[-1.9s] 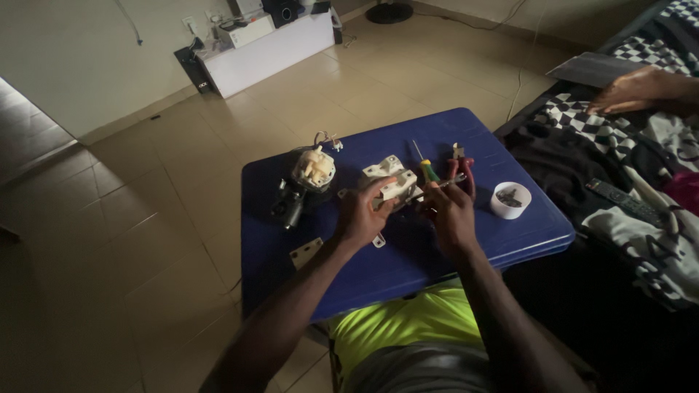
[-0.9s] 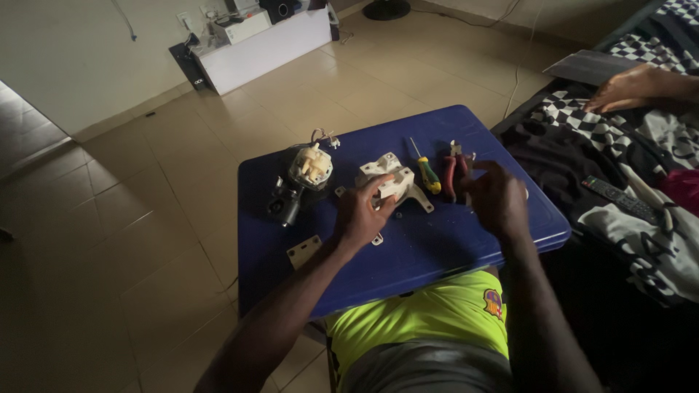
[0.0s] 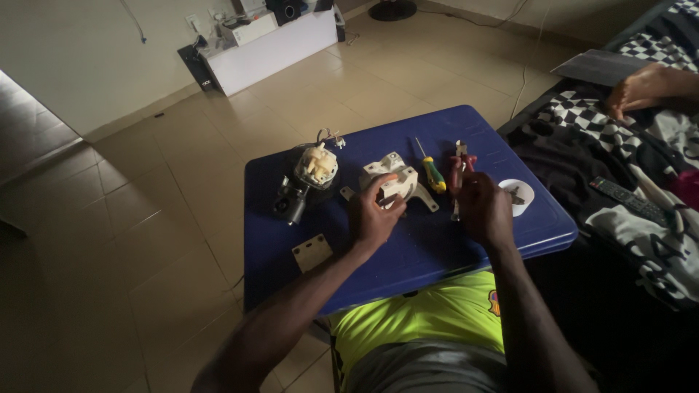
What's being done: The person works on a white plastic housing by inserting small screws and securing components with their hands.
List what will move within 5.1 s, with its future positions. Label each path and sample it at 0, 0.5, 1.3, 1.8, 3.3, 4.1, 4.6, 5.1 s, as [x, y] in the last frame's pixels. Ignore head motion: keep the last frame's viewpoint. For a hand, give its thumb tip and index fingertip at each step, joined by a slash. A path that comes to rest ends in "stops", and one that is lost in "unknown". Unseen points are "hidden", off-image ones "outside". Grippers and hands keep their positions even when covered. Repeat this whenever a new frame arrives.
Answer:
small metal wrench: [457, 193] [462, 187] [454, 198] [448, 208] hidden hidden hidden hidden
left hand: [402, 196]/[395, 176] [403, 194]/[398, 176] [403, 198]/[401, 175] [400, 194]/[401, 179] [400, 194]/[400, 179] [403, 194]/[401, 178] [395, 191]/[395, 168] [379, 195]/[394, 168]
right hand: [462, 183]/[462, 178] [462, 187]/[469, 179] [458, 194]/[457, 190] [450, 198]/[448, 192] [412, 198]/[411, 173] [410, 179]/[406, 176] [406, 188]/[403, 179] [401, 193]/[408, 175]

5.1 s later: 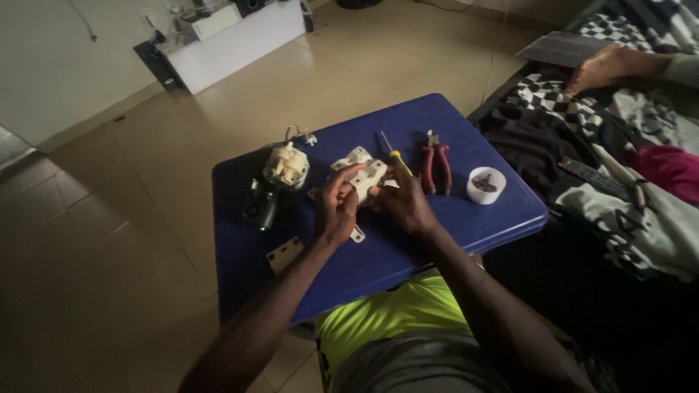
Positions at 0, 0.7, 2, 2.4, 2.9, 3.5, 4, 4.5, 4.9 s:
small white plastic mounting plate: [368, 178] [307, 267] stops
small metal screw: hidden hidden [336, 182] [353, 178] [373, 194] [382, 195] stops
small metal nut: hidden hidden [378, 208] [388, 199] [401, 188] [385, 195] stops
left hand: [350, 194]/[363, 166] [347, 187]/[365, 175] [335, 174]/[335, 165] [346, 185]/[349, 173] [369, 198]/[370, 191] [377, 196]/[382, 188] stops
right hand: [372, 190]/[378, 172] [372, 189]/[379, 165] [415, 186]/[411, 185] [384, 217]/[375, 208] [404, 186]/[400, 184] [388, 203]/[387, 194] stops

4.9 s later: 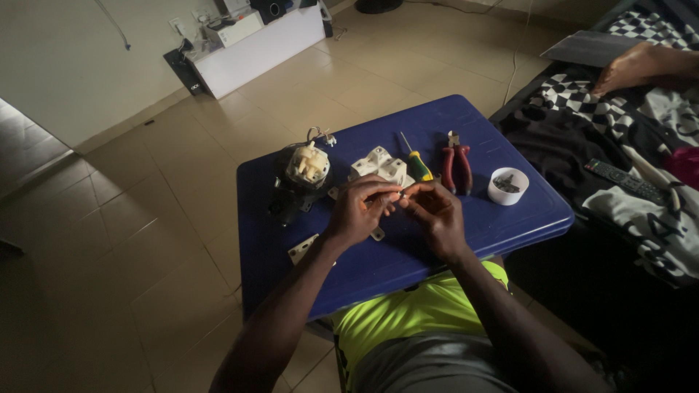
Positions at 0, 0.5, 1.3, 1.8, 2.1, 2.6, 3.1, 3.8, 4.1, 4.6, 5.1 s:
right hand: [405, 205]/[408, 193] [411, 195]/[406, 201] stops

